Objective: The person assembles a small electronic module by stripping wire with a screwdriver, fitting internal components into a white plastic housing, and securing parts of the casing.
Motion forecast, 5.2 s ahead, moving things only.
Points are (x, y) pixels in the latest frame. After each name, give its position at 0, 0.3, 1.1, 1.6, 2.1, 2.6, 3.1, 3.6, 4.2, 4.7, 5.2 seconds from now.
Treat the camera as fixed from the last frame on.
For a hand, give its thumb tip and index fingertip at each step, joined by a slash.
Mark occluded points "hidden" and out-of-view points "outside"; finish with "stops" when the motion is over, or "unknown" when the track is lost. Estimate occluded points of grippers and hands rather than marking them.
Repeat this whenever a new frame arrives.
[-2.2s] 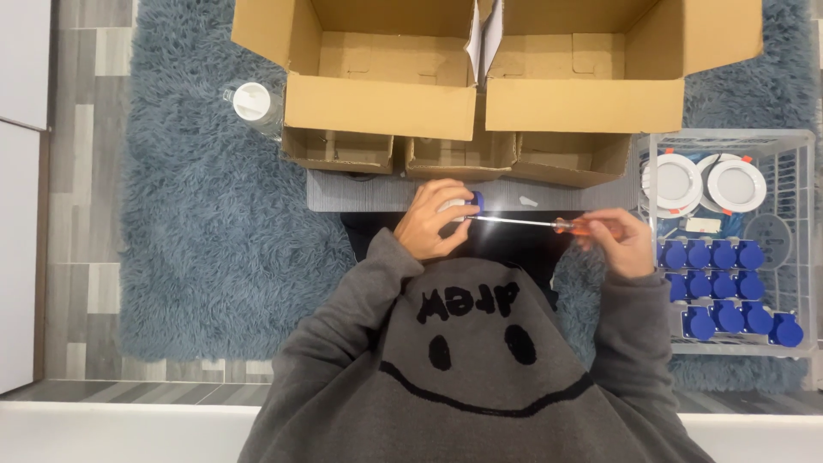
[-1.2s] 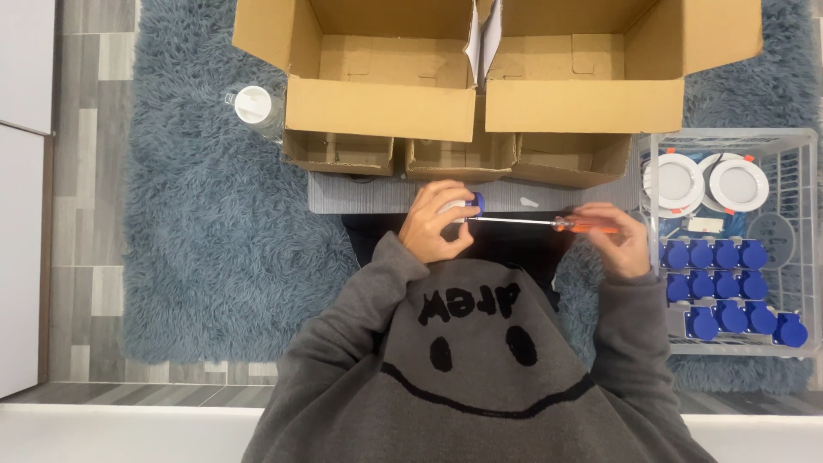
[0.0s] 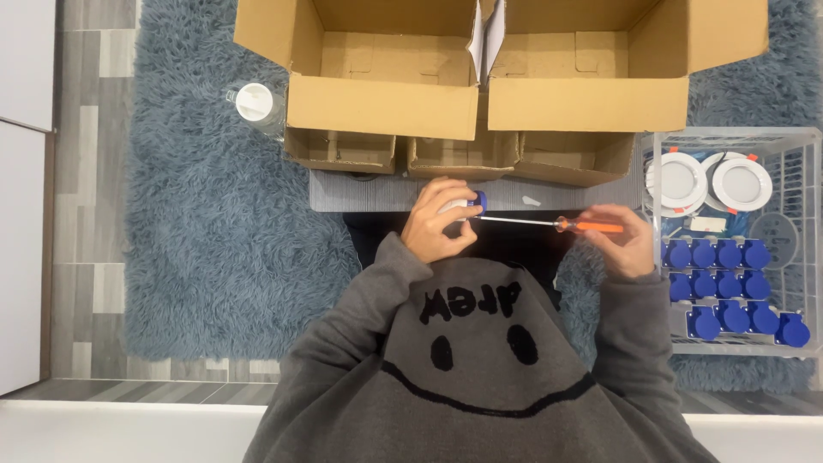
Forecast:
orange-handled screwdriver: (553, 224) (553, 227) (557, 228) (564, 229) (578, 227) (565, 217) (567, 220) (559, 228) stops
small metal screw: hidden hidden (472, 217) (485, 217) (385, 146) hidden hidden hidden hidden hidden hidden
left hand: (468, 219)/(480, 211) (468, 218)/(480, 210) (474, 217)/(479, 210) (480, 217)/(485, 212) (384, 148)/(380, 156) (478, 225)/(475, 184) (475, 223)/(478, 194) (475, 227)/(477, 214) stops
right hand: (583, 232)/(594, 207) (594, 219)/(586, 219) (598, 229)/(592, 225) (612, 229)/(603, 225) (623, 228)/(610, 224) (617, 232)/(609, 215) (628, 224)/(615, 214) (620, 226)/(608, 220) (617, 224)/(606, 219) (610, 221)/(597, 219) (588, 235)/(587, 224)

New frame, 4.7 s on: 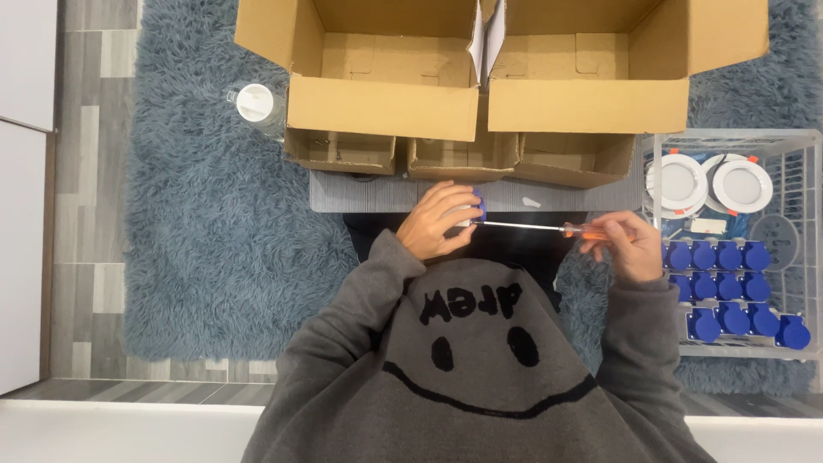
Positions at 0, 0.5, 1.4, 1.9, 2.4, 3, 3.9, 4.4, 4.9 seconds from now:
right hand: (611, 221)/(598, 220) (589, 235)/(588, 224) (584, 240)/(594, 222) (592, 231)/(596, 218) (589, 227)/(583, 218) (589, 224)/(576, 225) (580, 238)/(587, 220) (583, 239)/(584, 227) (583, 243)/(588, 229)

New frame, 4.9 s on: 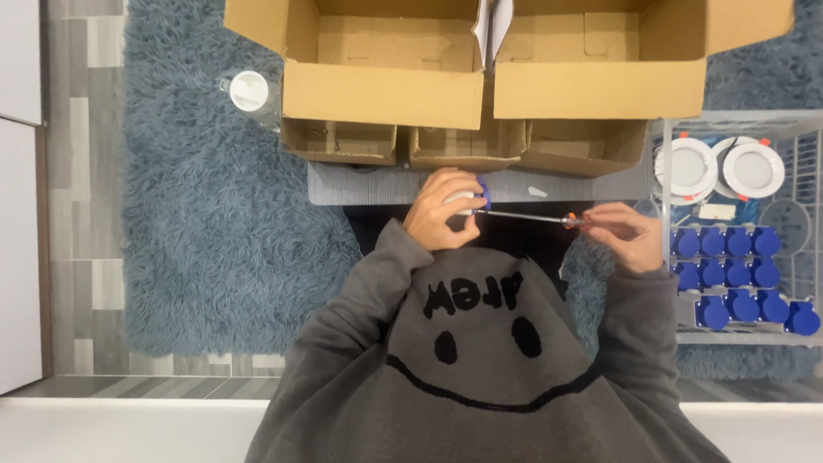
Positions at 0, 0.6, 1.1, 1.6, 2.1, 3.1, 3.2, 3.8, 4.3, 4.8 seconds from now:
orange-handled screwdriver: (558, 220) (548, 223) (555, 217) (562, 218) (559, 217) (559, 218) (560, 219) (574, 219) (528, 241) (500, 227)
small metal screw: hidden (470, 220) (470, 215) (470, 211) (470, 207) hidden hidden (491, 203) (355, 135) hidden
left hand: (476, 214)/(484, 203) (468, 223)/(477, 214) (468, 216)/(478, 205) (474, 210)/(479, 206) (470, 212)/(476, 203) (471, 210)/(477, 207) (474, 212)/(476, 209) (482, 206)/(489, 197) (358, 138)/(354, 139) (476, 220)/(494, 181)
right hand: (588, 230)/(593, 215) (588, 236)/(591, 222) (588, 237)/(591, 225) (590, 223)/(584, 214) (591, 225)/(589, 211) (593, 215)/(585, 211) (591, 215)/(588, 213) (603, 225)/(604, 216) (560, 242)/(553, 236) (504, 238)/(504, 221)

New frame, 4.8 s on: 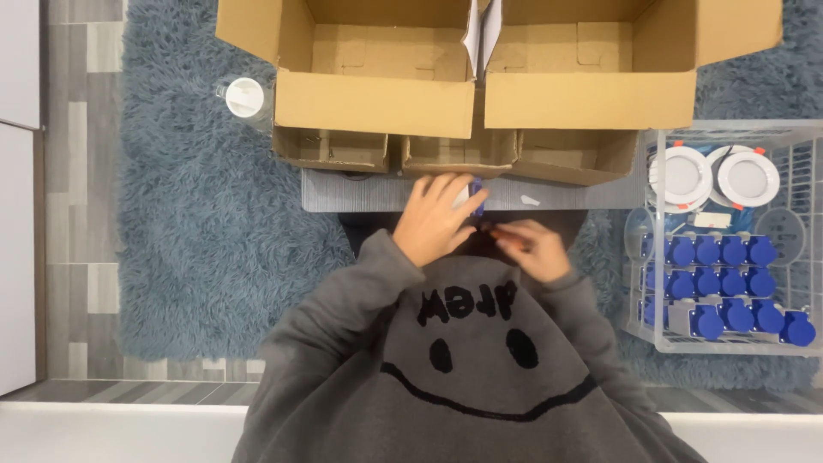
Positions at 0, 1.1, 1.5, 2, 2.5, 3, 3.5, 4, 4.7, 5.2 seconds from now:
orange-handled screwdriver: (494, 233) (483, 246) (483, 246) (483, 246) (480, 239) (477, 231) (526, 263) (496, 228) (487, 229) (486, 233)
blue socket cap with black terminal block: (477, 197) (479, 237) (492, 244) (432, 211) (419, 202) (414, 187) (397, 194) (418, 205) (416, 208) (411, 212)
black rubber gasket: hidden hidden (504, 244) (527, 203) (552, 160) stops
left hand: (470, 226)/(488, 188) (483, 254)/(497, 229) (497, 267)/(499, 241) (453, 237)/(425, 206) (417, 216)/(407, 186) (380, 194)/(402, 167) (409, 200)/(395, 171) (431, 210)/(420, 189) (435, 204)/(422, 195) (430, 207)/(421, 203)
right hand: (499, 244)/(499, 227) (508, 240)/(504, 225) (509, 218)/(500, 220) (629, 156)/(622, 143) (508, 248)/(509, 236) (483, 243)/(489, 227) (567, 276)/(561, 259) (542, 247)/(547, 226) (525, 244)/(530, 229) (522, 247)/(524, 231)

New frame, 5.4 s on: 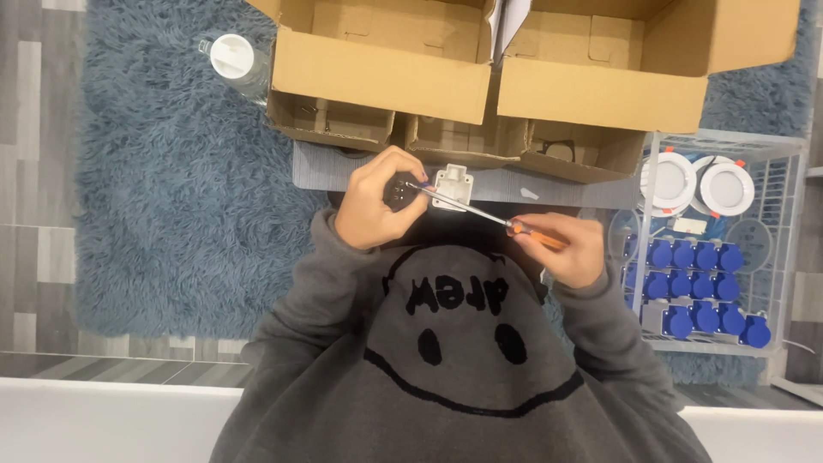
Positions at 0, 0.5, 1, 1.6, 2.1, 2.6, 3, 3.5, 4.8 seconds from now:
orange-handled screwdriver: (491, 216) (485, 223) (496, 221) (499, 221) (502, 228) (496, 230) (499, 231) (501, 230) (499, 247)
blue socket cap with black terminal block: (404, 189) (403, 189) (413, 180) (417, 180) (423, 186) (425, 188) (420, 186) (421, 183) (370, 174)
left hand: (428, 188)/(422, 182) (424, 190)/(419, 184) (436, 177)/(430, 170) (440, 191)/(435, 171) (441, 197)/(439, 180) (444, 197)/(443, 180) (446, 192)/(437, 177) (444, 195)/(438, 174) (405, 194)/(384, 154)
right hand: (513, 236)/(516, 221) (504, 238)/(509, 223) (520, 242)/(523, 228) (524, 237)/(531, 221) (525, 245)/(522, 235) (520, 242)/(514, 238) (518, 250)/(519, 237) (521, 251)/(525, 237) (523, 258)/(517, 240)

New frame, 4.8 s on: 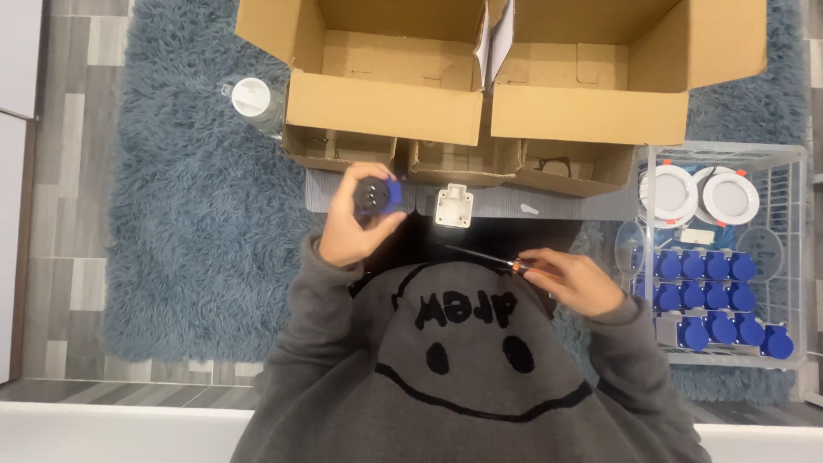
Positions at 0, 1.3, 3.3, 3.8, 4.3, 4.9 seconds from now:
orange-handled screwdriver: (504, 262) hidden (482, 248) (482, 248) (482, 248) hidden
blue socket cap with black terminal block: (377, 197) (477, 255) (358, 86) hidden hidden hidden
small white plastic piece: (529, 208) (529, 208) (529, 208) (525, 214) (510, 220) (454, 203)
left hand: (409, 213)/(389, 178) (464, 226)/(486, 237) (370, 101)/(344, 85) (385, 148)/(385, 134) (465, 234)/(437, 186) (472, 231)/(449, 201)
right hand: (529, 272)/(523, 255) (464, 276)/(468, 231) (535, 216)/(536, 203) (524, 227)/(529, 211) (514, 223)/(513, 217) (460, 210)/(455, 202)

